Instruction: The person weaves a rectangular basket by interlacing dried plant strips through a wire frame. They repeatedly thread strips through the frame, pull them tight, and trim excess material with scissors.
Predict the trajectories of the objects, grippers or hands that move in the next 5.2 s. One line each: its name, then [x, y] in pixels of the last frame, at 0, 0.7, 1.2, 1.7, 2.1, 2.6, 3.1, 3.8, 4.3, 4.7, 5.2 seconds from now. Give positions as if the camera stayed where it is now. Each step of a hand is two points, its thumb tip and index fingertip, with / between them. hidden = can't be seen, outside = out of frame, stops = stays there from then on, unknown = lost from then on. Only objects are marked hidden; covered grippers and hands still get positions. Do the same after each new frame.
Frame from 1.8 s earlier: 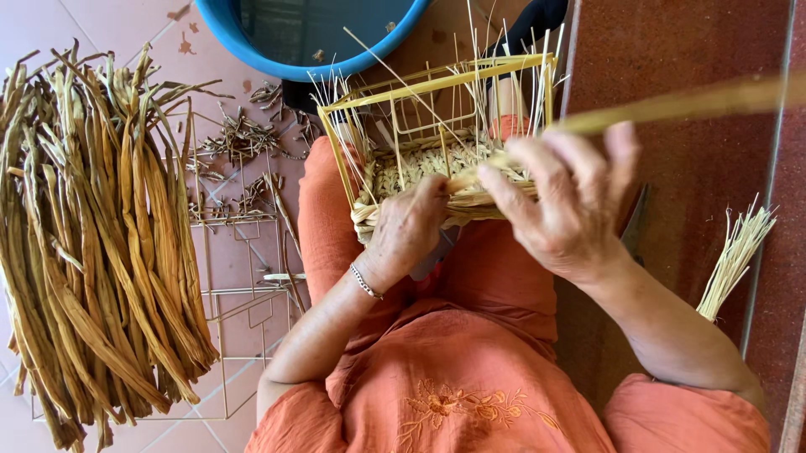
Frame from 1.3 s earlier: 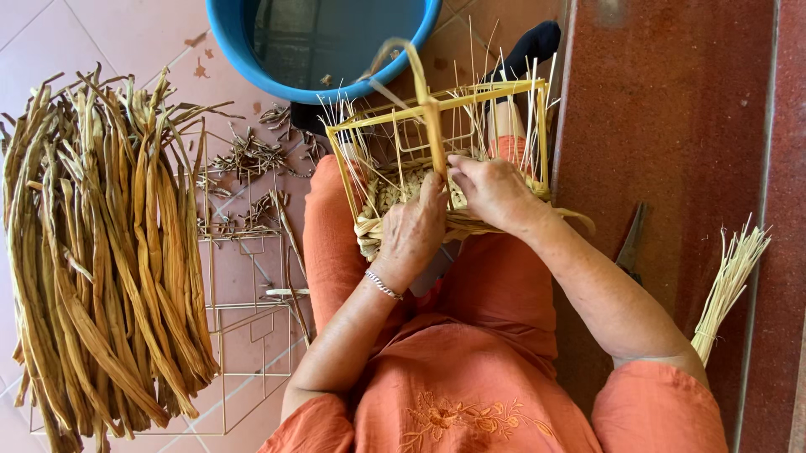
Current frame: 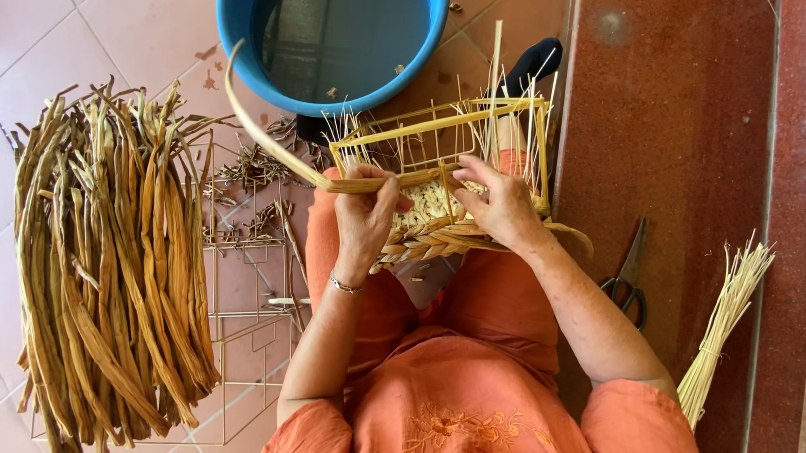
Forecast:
rectangular woven basket on a wire frame: [438, 179] [453, 177] [449, 181] [437, 175] [406, 179] [423, 179] [431, 186] [432, 183] [418, 193] [408, 197] [402, 200]
long dried plant strip: [321, 180] [427, 180] [532, 192] [615, 222] [643, 247] [628, 239] [617, 250] [617, 240] [585, 259] stops
left hand: [396, 178]/[393, 179] [456, 258]/[443, 215] [448, 258]/[446, 220] [353, 209]/[351, 207] [326, 204]/[326, 205] [337, 202]/[329, 199] [469, 207]/[454, 208] [450, 238]/[464, 203] [459, 242]/[462, 206] [442, 250]/[443, 238] [433, 227]/[427, 217]
right hand: [459, 193]/[465, 156] [528, 200]/[524, 195] [598, 206]/[583, 220] [672, 211]/[642, 211] [709, 248]/[709, 241] [679, 233]/[655, 252] [476, 265]/[488, 235] [486, 229]/[494, 223] [486, 222]/[495, 227] [453, 220]/[479, 218] [468, 243]/[491, 227]

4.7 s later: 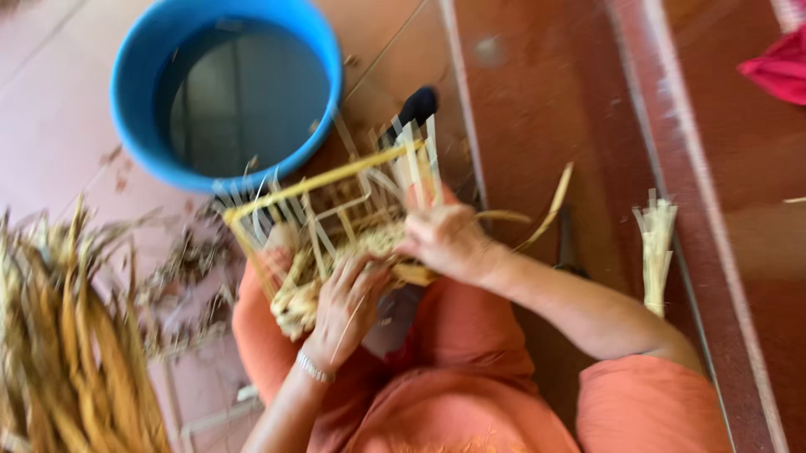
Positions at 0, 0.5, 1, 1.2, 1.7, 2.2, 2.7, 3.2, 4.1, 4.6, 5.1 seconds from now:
rectangular woven basket on a wire frame: [343, 237] [341, 241] [345, 215] [346, 219] [366, 206] [381, 215] [356, 219] [357, 220] [352, 220] [346, 221] [345, 224]
long dried plant strip: [535, 235] [535, 235] [535, 235] [535, 235] [600, 260] [589, 226] [590, 202] [583, 184] [559, 239] [556, 222] [537, 243]
left hand: [388, 279]/[385, 268] [376, 259]/[368, 250] [330, 247]/[328, 252] [353, 246]/[348, 243] [401, 229]/[395, 230] [337, 244]/[337, 231] [404, 236]/[397, 239] [426, 257]/[411, 247] [397, 234]/[400, 207] [424, 261]/[424, 238] [440, 246]/[430, 239]
right hand: [393, 248]/[416, 239] [413, 265]/[431, 244] [402, 265]/[409, 258] [417, 252]/[438, 253] [441, 261]/[449, 246] [461, 242]/[474, 229] [466, 240]/[473, 227] [452, 224]/[466, 221] [450, 268]/[461, 244] [435, 231]/[442, 222] [446, 235]/[451, 238]

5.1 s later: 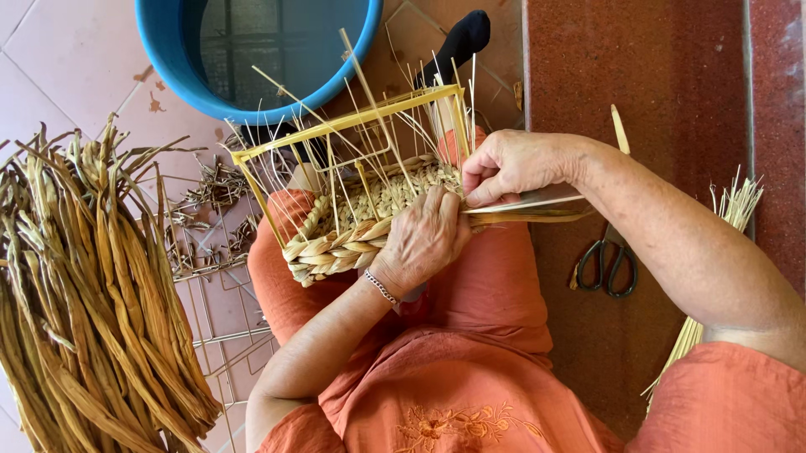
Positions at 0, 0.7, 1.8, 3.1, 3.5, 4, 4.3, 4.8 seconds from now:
rectangular woven basket on a wire frame: [359, 186] [357, 189] [421, 174] [346, 189] [346, 189] [372, 163] [370, 164] [376, 165]
long dried plant strip: [573, 215] [573, 215] [544, 215] [574, 197] stops
long golden dried plant strip: hidden hidden hidden [221, 270] [390, 222] [340, 221] [376, 271] [706, 234]
left hand: [463, 213]/[452, 205] [450, 222]/[459, 200] [234, 281]/[231, 277] [156, 271]/[171, 261] [315, 251]/[332, 252] [381, 248]/[382, 223] [411, 279]/[404, 276] [441, 228]/[438, 198]
right hand: [469, 202]/[476, 205] [460, 205]/[479, 193] [532, 182]/[532, 178] [372, 314]/[357, 274] [635, 193]/[611, 199] [515, 266]/[509, 258] [490, 286]/[468, 254] [757, 203]/[734, 190]

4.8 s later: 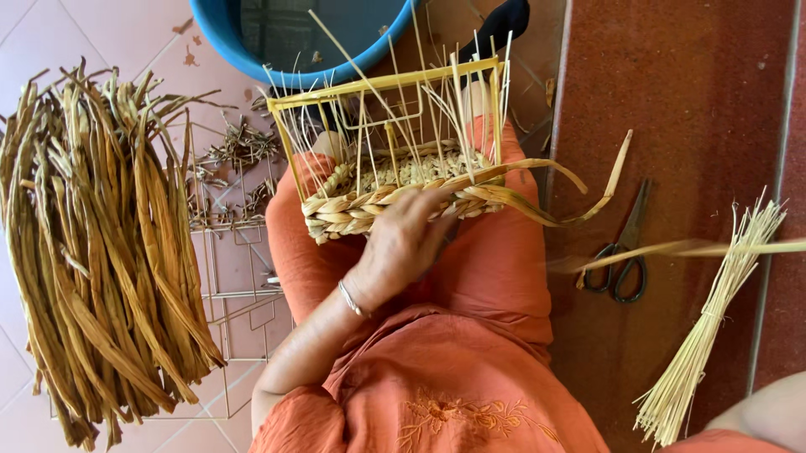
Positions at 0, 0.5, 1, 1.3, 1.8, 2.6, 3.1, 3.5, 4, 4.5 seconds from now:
rectangular woven basket on a wire frame: [397, 151] [373, 153] [372, 159] [372, 162] [370, 158] [367, 162] [365, 163] [357, 163] [318, 154] [303, 167]
long dried plant strip: [579, 218] [579, 218] [579, 218] [579, 218] [620, 237] [481, 78] [418, 36] [574, 152] [520, 156] [393, 175]
long golden dried plant strip: [718, 249] [669, 167] [684, 146] [663, 215] [650, 172] [679, 205] [672, 225] [663, 224] [599, 223] [461, 240]
left hand: [454, 220]/[454, 189] [446, 203]/[450, 188] [452, 215]/[450, 209] [452, 179]/[444, 165] [445, 176]/[432, 121] [464, 172]/[460, 155] [480, 173]/[475, 170] [480, 168]/[461, 185] [373, 164]/[365, 185] [233, 217]/[222, 244]
right hand: [774, 213]/[751, 199] [497, 180]/[513, 176] [474, 189]/[490, 184] [496, 191]/[509, 180] [517, 233]/[516, 213] [482, 154]/[477, 141] [489, 138]/[478, 139] [574, 155]/[562, 160] [571, 141]/[559, 145] [449, 133]/[447, 133]

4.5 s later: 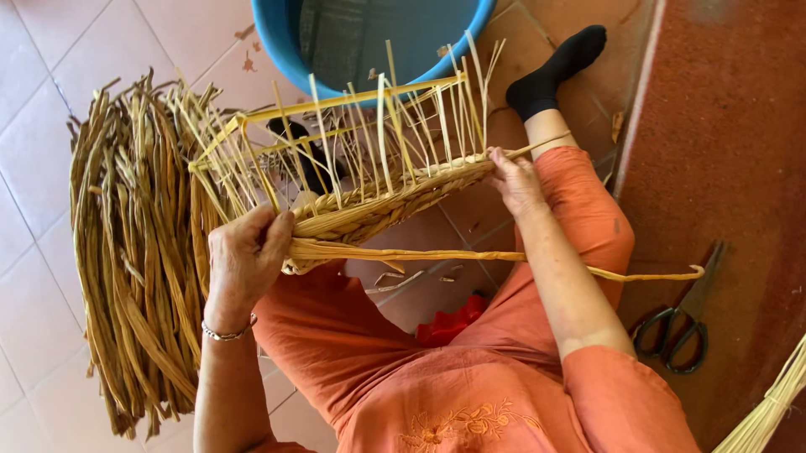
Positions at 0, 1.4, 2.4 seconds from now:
rectangular woven basket on a wire frame: [353, 170] [462, 162] [443, 161]
long dried plant strip: [435, 185] [471, 180] [471, 180]
long golden dried plant strip: [504, 257] [529, 288] [482, 163]
left hand: [291, 211]/[278, 234] [372, 219]/[377, 225] [382, 235]/[379, 214]
right hand: [495, 149]/[492, 149] [385, 259]/[381, 242] [375, 200]/[379, 202]

